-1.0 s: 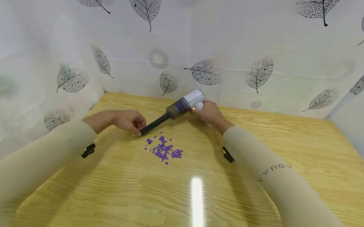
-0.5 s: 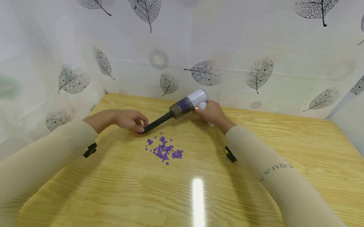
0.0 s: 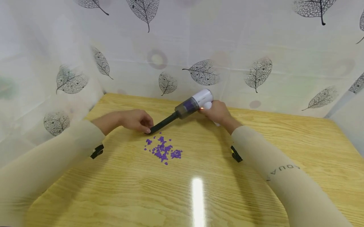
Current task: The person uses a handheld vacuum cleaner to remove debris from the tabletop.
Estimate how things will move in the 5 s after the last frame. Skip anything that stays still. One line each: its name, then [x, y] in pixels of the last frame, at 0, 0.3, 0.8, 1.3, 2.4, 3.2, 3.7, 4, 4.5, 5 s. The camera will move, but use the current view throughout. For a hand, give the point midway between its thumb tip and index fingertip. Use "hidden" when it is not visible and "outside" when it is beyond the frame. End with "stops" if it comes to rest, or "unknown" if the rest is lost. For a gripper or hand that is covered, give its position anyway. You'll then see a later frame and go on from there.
white handheld vacuum with black nozzle: [188, 107] [190, 108] [190, 110] [185, 112] [195, 108] [199, 107] [199, 108] [200, 109] [204, 110] [209, 112]
left hand: [149, 131] [152, 132] [152, 137] [146, 142] [157, 134] [164, 128] [164, 132] [165, 134] [170, 136] [175, 139]
right hand: [203, 111] [206, 111] [206, 112] [201, 114] [209, 112] [213, 111] [214, 112] [215, 112] [219, 113] [224, 114]

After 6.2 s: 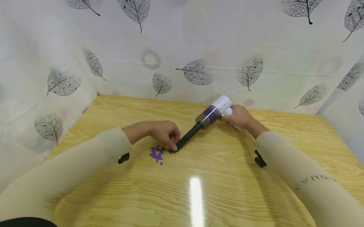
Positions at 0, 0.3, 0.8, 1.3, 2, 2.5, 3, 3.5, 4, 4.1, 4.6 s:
white handheld vacuum with black nozzle: [209, 116] [208, 114] [204, 112] [199, 111] [194, 112] [189, 114] [189, 114] [193, 112] [193, 115] stops
left hand: [174, 147] [172, 146] [169, 138] [165, 138] [158, 140] [154, 144] [154, 146] [158, 143] [159, 147] [159, 148] [159, 152]
right hand: [224, 118] [223, 116] [219, 115] [214, 113] [208, 114] [205, 114] [204, 115] [207, 114] [208, 116] stops

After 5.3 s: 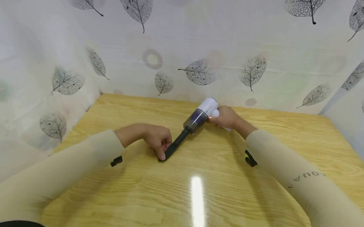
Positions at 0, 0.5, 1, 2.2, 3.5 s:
white handheld vacuum with black nozzle: [196, 120] [213, 120] [220, 118] [219, 116] [217, 118]
left hand: [162, 156] [170, 129] [180, 117] stops
right hand: [211, 121] [228, 134] [236, 135] stops

